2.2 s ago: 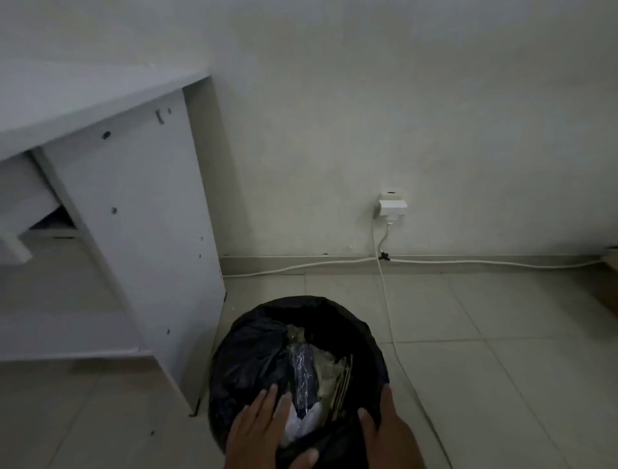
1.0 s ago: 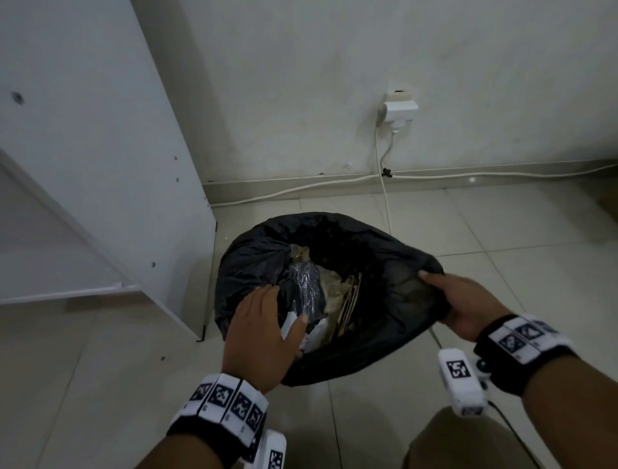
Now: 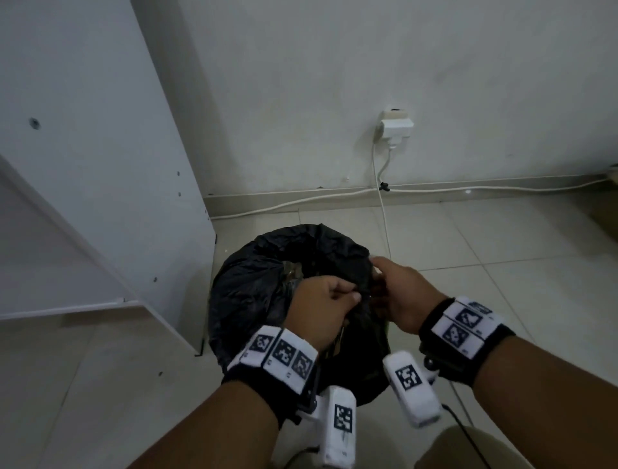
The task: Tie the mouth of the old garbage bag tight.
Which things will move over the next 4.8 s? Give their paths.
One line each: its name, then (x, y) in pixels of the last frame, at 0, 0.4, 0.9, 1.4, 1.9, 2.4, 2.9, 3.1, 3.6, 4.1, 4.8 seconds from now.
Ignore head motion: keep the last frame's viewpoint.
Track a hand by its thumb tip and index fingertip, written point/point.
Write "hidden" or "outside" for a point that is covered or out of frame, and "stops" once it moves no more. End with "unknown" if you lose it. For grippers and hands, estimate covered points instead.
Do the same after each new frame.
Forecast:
black garbage bag with red drawstring: (290, 290) (321, 306) (305, 331) (299, 337) (310, 334) (300, 341) (291, 343) (293, 340) (296, 335) (313, 290) (291, 318)
left hand: (354, 293)/(357, 291) (321, 279)/(324, 274) (288, 274)/(297, 265) (288, 266)/(291, 266) (264, 266)/(268, 282) (230, 290)/(231, 307) (235, 285)/(229, 309) (236, 279)/(238, 294) (255, 322)/(262, 325) (209, 255)/(219, 248) (196, 239)/(191, 274)
right hand: (365, 260)/(356, 278) (358, 220)/(363, 230) (315, 278)/(306, 272) (293, 297)/(297, 274) (346, 262)/(337, 239) (321, 257)/(325, 260) (294, 247)/(284, 249) (292, 260)/(280, 227) (296, 197)/(293, 187) (252, 331)/(257, 285) (331, 281)/(335, 281)

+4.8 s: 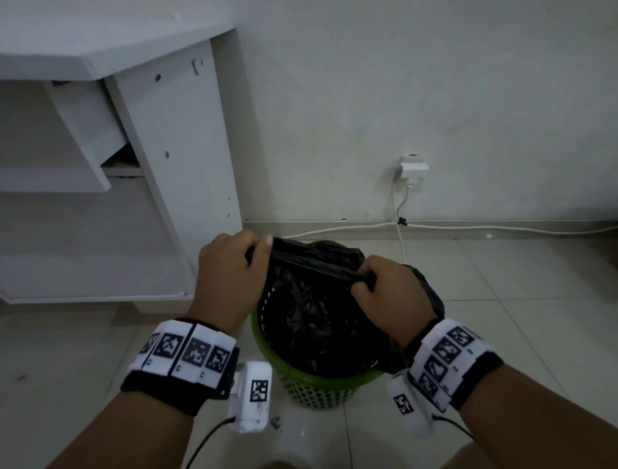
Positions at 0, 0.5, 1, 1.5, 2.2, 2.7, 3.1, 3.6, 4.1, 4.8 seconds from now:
black garbage bag with red drawstring: (326, 308) (326, 310) (342, 307) (339, 302) (352, 305) (361, 292) (367, 289) (389, 275) (375, 299) (326, 304)
left hand: (265, 236)/(256, 264) (307, 241)/(309, 251) (336, 248)/(336, 226) (310, 247)/(297, 225) (345, 240)/(348, 238) (354, 210)/(353, 208) (363, 214)/(361, 211) (385, 195)/(394, 184) (372, 221)/(371, 262) (301, 311)/(293, 315)
right hand: (358, 282)/(362, 281) (347, 260)/(344, 257) (365, 233)/(362, 237) (396, 242)/(396, 244) (385, 241)/(377, 245) (363, 214)/(357, 188) (381, 205)/(373, 196) (422, 148)/(410, 148) (447, 170)/(443, 173) (380, 319)/(384, 324)

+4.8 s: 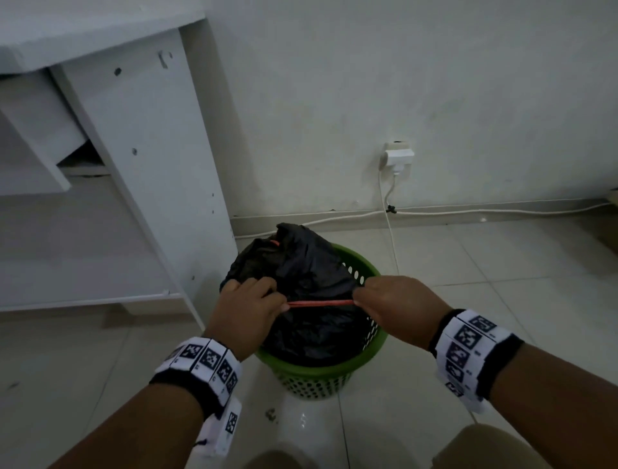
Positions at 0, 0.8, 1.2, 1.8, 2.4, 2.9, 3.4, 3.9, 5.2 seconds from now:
black garbage bag with red drawstring: (309, 295) (313, 287) (305, 298) (312, 296) (292, 287) (285, 288) (300, 304) (301, 309) (306, 314)
left hand: (284, 303)/(278, 308) (317, 302)/(318, 298) (279, 268)/(280, 254) (295, 250)/(294, 252) (289, 202)/(290, 206) (256, 173)/(265, 186) (284, 221)/(278, 237) (248, 286)/(239, 296) (294, 280)/(284, 297)
right hand: (363, 307)/(367, 311) (345, 273)/(348, 254) (321, 252)/(315, 256) (336, 246)/(330, 253) (306, 237)/(292, 221) (282, 230)/(287, 241) (279, 251)/(278, 263) (303, 280)/(310, 286) (296, 286)/(300, 287)

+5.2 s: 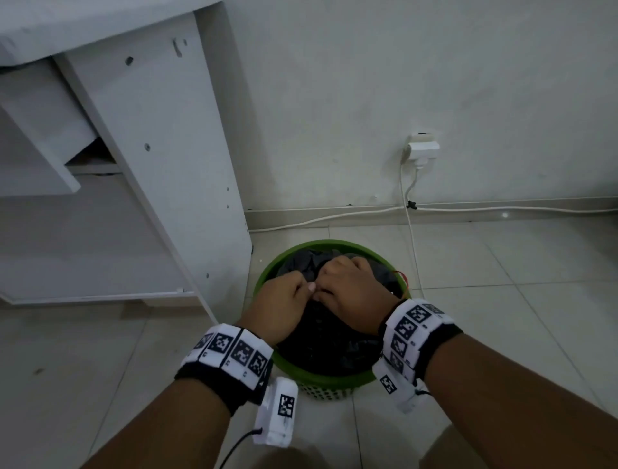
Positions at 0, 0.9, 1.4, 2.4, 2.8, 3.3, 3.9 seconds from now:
black garbage bag with red drawstring: (323, 319) (327, 315) (331, 313) (336, 317) (334, 320) (340, 312) (336, 316)
left hand: (312, 283)/(301, 301) (288, 287)/(290, 301) (293, 273)/(298, 296) (326, 256)/(336, 286) (333, 277)/(325, 265) (333, 261)/(339, 274) (337, 259)/(335, 264)
right hand: (314, 290)/(317, 290) (337, 284)/(349, 266) (351, 301)/(367, 295) (326, 268)/(335, 279) (340, 247)/(341, 269) (339, 246)/(346, 245) (350, 268)/(350, 280)

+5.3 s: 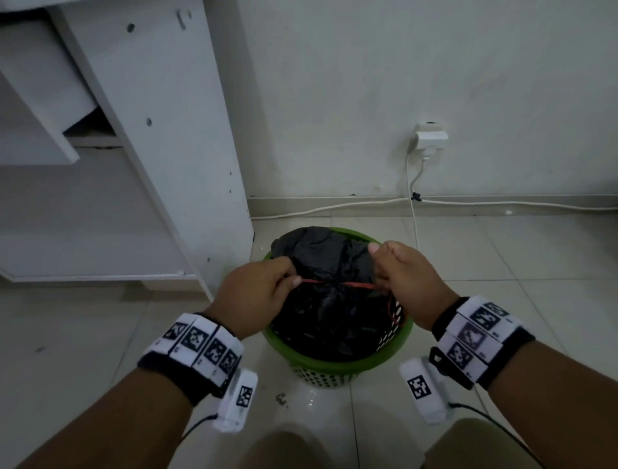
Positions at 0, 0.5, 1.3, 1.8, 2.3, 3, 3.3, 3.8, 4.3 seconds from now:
black garbage bag with red drawstring: (330, 295) (322, 297) (325, 311) (330, 309) (320, 307) (323, 309) (329, 317) (317, 328) (313, 313)
left hand: (298, 277)/(290, 286) (297, 259)/(293, 266) (319, 256)/(325, 266) (324, 257)/(324, 254) (318, 258)/(314, 255) (316, 263)/(315, 282) (325, 275)/(317, 284) (333, 252)/(337, 289) (291, 291)/(265, 286)
right hand: (372, 244)/(387, 267) (342, 232)/(317, 228) (335, 258)/(331, 258) (338, 252)/(331, 272) (317, 308)/(320, 262) (324, 307)/(328, 251) (340, 289)/(336, 288) (307, 313)/(317, 276) (319, 281)/(322, 275)

